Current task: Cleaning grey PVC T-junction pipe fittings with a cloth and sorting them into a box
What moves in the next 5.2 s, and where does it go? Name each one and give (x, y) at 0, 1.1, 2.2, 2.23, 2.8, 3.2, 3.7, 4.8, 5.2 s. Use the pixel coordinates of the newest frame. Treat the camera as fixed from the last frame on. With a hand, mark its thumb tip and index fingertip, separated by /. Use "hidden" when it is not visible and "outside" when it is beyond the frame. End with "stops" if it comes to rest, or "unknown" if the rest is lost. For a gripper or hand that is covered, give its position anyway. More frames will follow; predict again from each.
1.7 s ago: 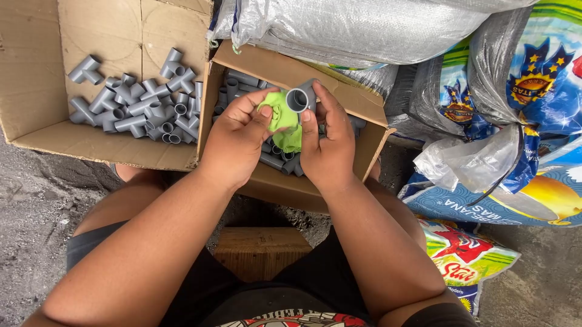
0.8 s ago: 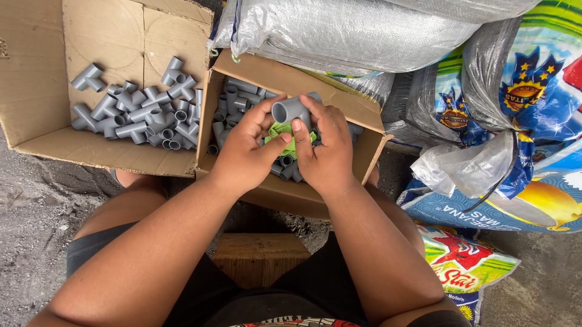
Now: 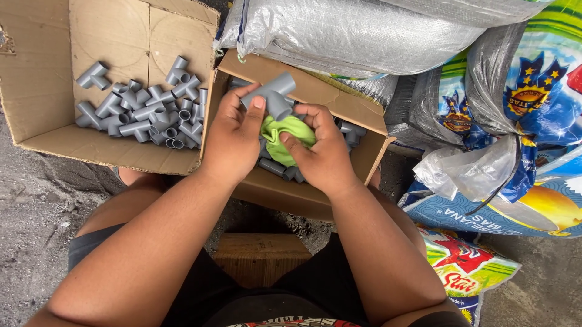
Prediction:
green cloth: (286, 136) (297, 135) (295, 139) (296, 138) (298, 139) (298, 139) (290, 141) (289, 151) (291, 141)
grey PVC T-junction fitting: (272, 95) (287, 123) (287, 117) (287, 117) (285, 124) (286, 126) (293, 120) (288, 113) (277, 110)
left hand: (248, 101)/(250, 87) (289, 140)/(282, 110) (285, 137)/(280, 105) (285, 138)/(280, 106) (284, 135)/(283, 109) (277, 133)/(282, 113) (282, 134)/(280, 115) (283, 125)/(275, 105) (276, 119)/(272, 130)
right hand: (283, 134)/(296, 107) (307, 121)/(301, 104) (292, 130)/(289, 116) (298, 125)/(296, 111) (299, 126)/(296, 112) (305, 129)/(300, 113) (289, 138)/(286, 120) (283, 136)/(284, 119) (292, 130)/(289, 111)

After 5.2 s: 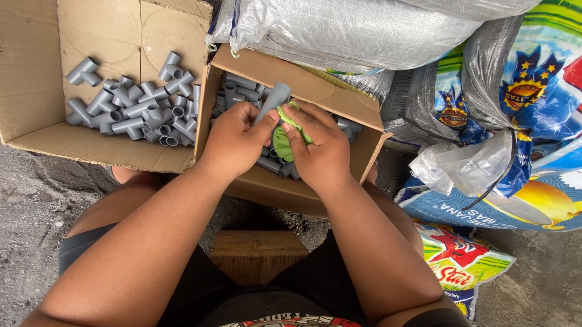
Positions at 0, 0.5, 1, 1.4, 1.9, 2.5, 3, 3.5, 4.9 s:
green cloth: (287, 134) (291, 138) (292, 140) (286, 138) (291, 136) (287, 139) (283, 138) (235, 146) (319, 127)
grey PVC T-junction fitting: (273, 103) (284, 102) (282, 109) (267, 101) (277, 113) (271, 134) (272, 129) (236, 131) (179, 120)
left hand: (272, 112)/(268, 124) (270, 105)/(276, 119) (278, 124)/(279, 102) (270, 114)/(262, 101) (280, 127)/(277, 109) (284, 137)/(282, 114) (271, 142)/(260, 123) (225, 141)/(223, 138) (196, 116)/(187, 105)
right hand: (288, 123)/(285, 104) (282, 127)/(294, 105) (291, 126)/(290, 115) (296, 118)/(281, 127) (298, 118)/(292, 109) (283, 125)/(283, 120) (287, 114)/(282, 105) (242, 140)/(227, 120) (339, 97)/(351, 76)

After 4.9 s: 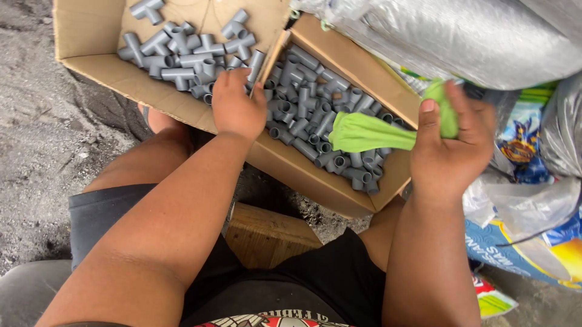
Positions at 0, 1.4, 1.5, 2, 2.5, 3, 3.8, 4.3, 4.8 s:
green cloth: (396, 127) (455, 167) (447, 162) (392, 147) (435, 158) (419, 157) (407, 148) (396, 142) (400, 152)
grey PVC T-junction fitting: (235, 84) (230, 100) stops
grey PVC T-junction fitting: hidden (328, 164) (328, 158) (348, 114) (364, 102) (358, 100) (363, 91) (367, 89) (364, 80)
left hand: (256, 84)/(249, 71) (320, 168)/(328, 150) (326, 162)/(320, 145) (340, 112)/(347, 108) (357, 97)/(355, 105) (343, 90)/(345, 102) (339, 78)/(347, 92) (350, 81)/(353, 91) (352, 86)/(348, 74)
right hand: (430, 102)/(453, 83) (475, 146)/(504, 127) (467, 141)/(492, 122) (375, 138)/(386, 122) (386, 124)/(401, 101) (361, 133)/(372, 104) (342, 135)/(358, 90) (343, 136)/(373, 90) (325, 165)/(367, 100)

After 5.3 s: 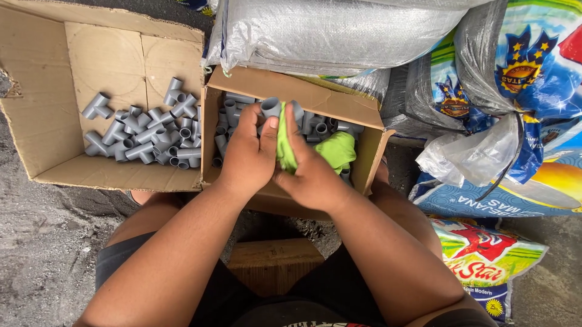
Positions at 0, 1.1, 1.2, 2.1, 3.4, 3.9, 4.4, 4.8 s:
green cloth: (323, 151) (322, 149) (313, 146) (293, 162) (302, 143) (302, 142) (304, 151) (309, 146)
grey PVC T-junction fitting: (278, 111) (274, 117) (277, 111) (296, 122) (292, 121) (296, 123) (285, 147) (292, 137)
left hand: (270, 117)/(270, 107) (277, 127)/(273, 101) (276, 124)/(271, 98) (290, 130)/(297, 124) (273, 119)/(278, 107) (276, 123)/(279, 114) (276, 118)/(285, 116) (283, 121)/(287, 113)
right hand: (278, 171)/(293, 102) (278, 169)/(271, 152) (287, 152)/(278, 137) (301, 147)/(283, 116) (279, 152)/(302, 119) (279, 154)/(313, 95) (269, 180)/(291, 115) (275, 158)/(312, 112)

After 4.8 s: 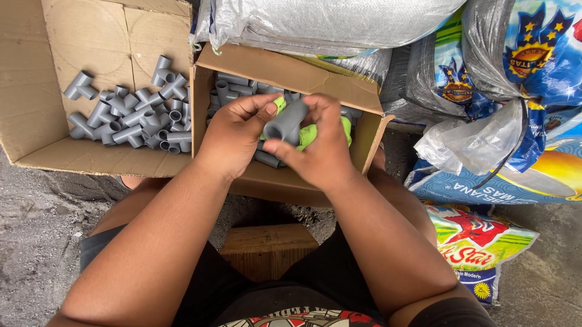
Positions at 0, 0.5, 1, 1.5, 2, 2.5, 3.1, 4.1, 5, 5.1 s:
green cloth: (305, 133) (291, 143) (285, 138) (295, 150) (293, 145) (287, 138) (286, 130) (295, 144) stops
grey PVC T-junction fitting: (286, 123) (294, 113) (298, 122) (313, 116) (311, 120) (302, 128) (301, 127) (307, 124) stops
left hand: (278, 105)/(282, 97) (277, 110)/(282, 113) (283, 113)/(288, 111) (296, 130)/(300, 124) (288, 122)/(293, 115) (284, 118)/(292, 110) (284, 120)/(290, 105) (286, 128)/(293, 114) (291, 133)/(299, 116) (293, 134)/(300, 117)
right hand: (269, 146)/(308, 97) (273, 126)/(300, 91) (314, 101)/(297, 116) (337, 93)/(300, 114) (333, 95)/(296, 114) (325, 103)/(285, 108) (317, 107)/(286, 117) (321, 95)/(286, 108) (323, 93)/(295, 110) (326, 94)/(296, 112)

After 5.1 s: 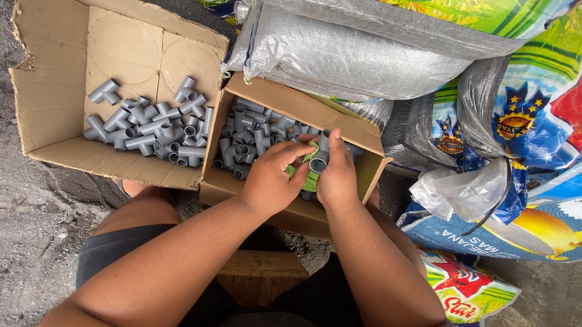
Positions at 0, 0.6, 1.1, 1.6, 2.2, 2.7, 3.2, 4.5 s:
grey PVC T-junction fitting: (320, 153) (309, 154) (312, 153) (313, 152) (309, 152) (318, 148) (305, 138) (296, 134)
left hand: (304, 162)/(313, 147) (305, 171)/(307, 141) (308, 170)/(310, 142) (304, 171)/(311, 143) (295, 161)/(302, 143) (313, 170)/(312, 143) (306, 155)/(300, 133) (299, 145)/(294, 125)
right hand: (339, 130)/(309, 142) (326, 133)/(304, 134) (327, 128)/(307, 134) (332, 124)/(307, 132) (321, 129)/(300, 140) (343, 123)/(316, 140) (321, 134)/(308, 141) (321, 136)/(320, 123)

